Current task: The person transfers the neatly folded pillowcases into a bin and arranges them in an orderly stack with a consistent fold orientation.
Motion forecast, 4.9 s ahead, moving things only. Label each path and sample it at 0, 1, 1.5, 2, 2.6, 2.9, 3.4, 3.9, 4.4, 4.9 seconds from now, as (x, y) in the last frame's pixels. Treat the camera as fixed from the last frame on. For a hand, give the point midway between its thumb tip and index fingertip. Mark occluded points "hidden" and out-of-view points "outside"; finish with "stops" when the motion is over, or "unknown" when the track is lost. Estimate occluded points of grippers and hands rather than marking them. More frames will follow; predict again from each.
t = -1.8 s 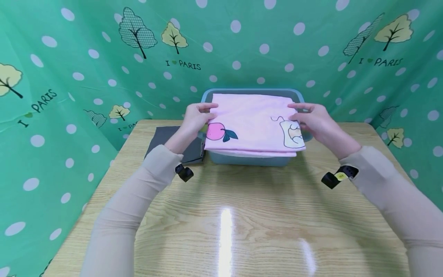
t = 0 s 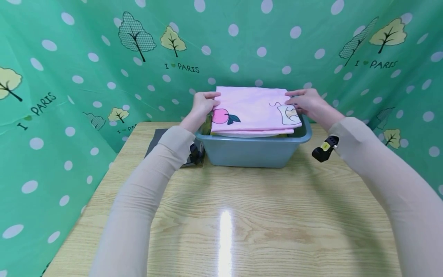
folded pink printed pillowcase: (255, 110) (255, 114) (247, 123) stops
left hand: (216, 97) (217, 105) (217, 103) (215, 102) (206, 110) (201, 114) (186, 123) (174, 130) (163, 139) (154, 145)
right hand: (285, 97) (284, 104) (282, 103) (271, 109) (262, 120) (258, 126) (245, 138) (236, 149) (225, 159) (216, 163)

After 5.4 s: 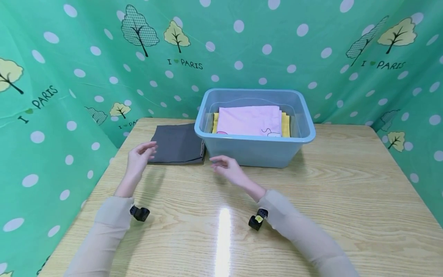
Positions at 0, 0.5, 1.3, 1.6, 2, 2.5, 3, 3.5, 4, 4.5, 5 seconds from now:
folded dark gray pillowcase: (177, 144) (177, 144) (177, 144) (177, 144) (177, 144) (177, 143) (176, 144) (174, 146) (171, 148) (168, 150) (165, 149)
left hand: (150, 144) (146, 145) (145, 143) (145, 143) (146, 144) (146, 146) (145, 147) (142, 150) (140, 152) (139, 151) (135, 149)
right hand: (210, 164) (204, 162) (197, 156) (196, 154) (195, 150) (195, 146) (195, 146) (193, 151) (191, 151) (187, 149) (186, 147)

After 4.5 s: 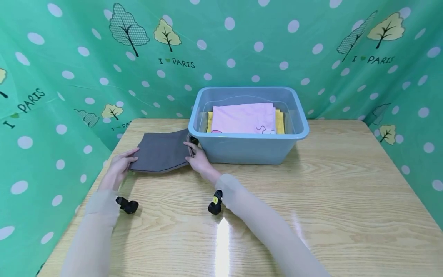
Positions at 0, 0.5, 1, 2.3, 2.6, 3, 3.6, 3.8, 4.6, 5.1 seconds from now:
folded dark gray pillowcase: (161, 151) (158, 151) (152, 149) (143, 141) (144, 138) (151, 131) (165, 121) (172, 118) (202, 108) (219, 105)
left hand: (132, 153) (128, 151) (121, 149) (101, 144) (102, 140) (108, 133) (123, 122) (131, 118) (164, 107) (182, 102)
right hand: (182, 149) (180, 148) (177, 145) (172, 134) (175, 130) (182, 124) (198, 117) (205, 115) (235, 108) (252, 106)

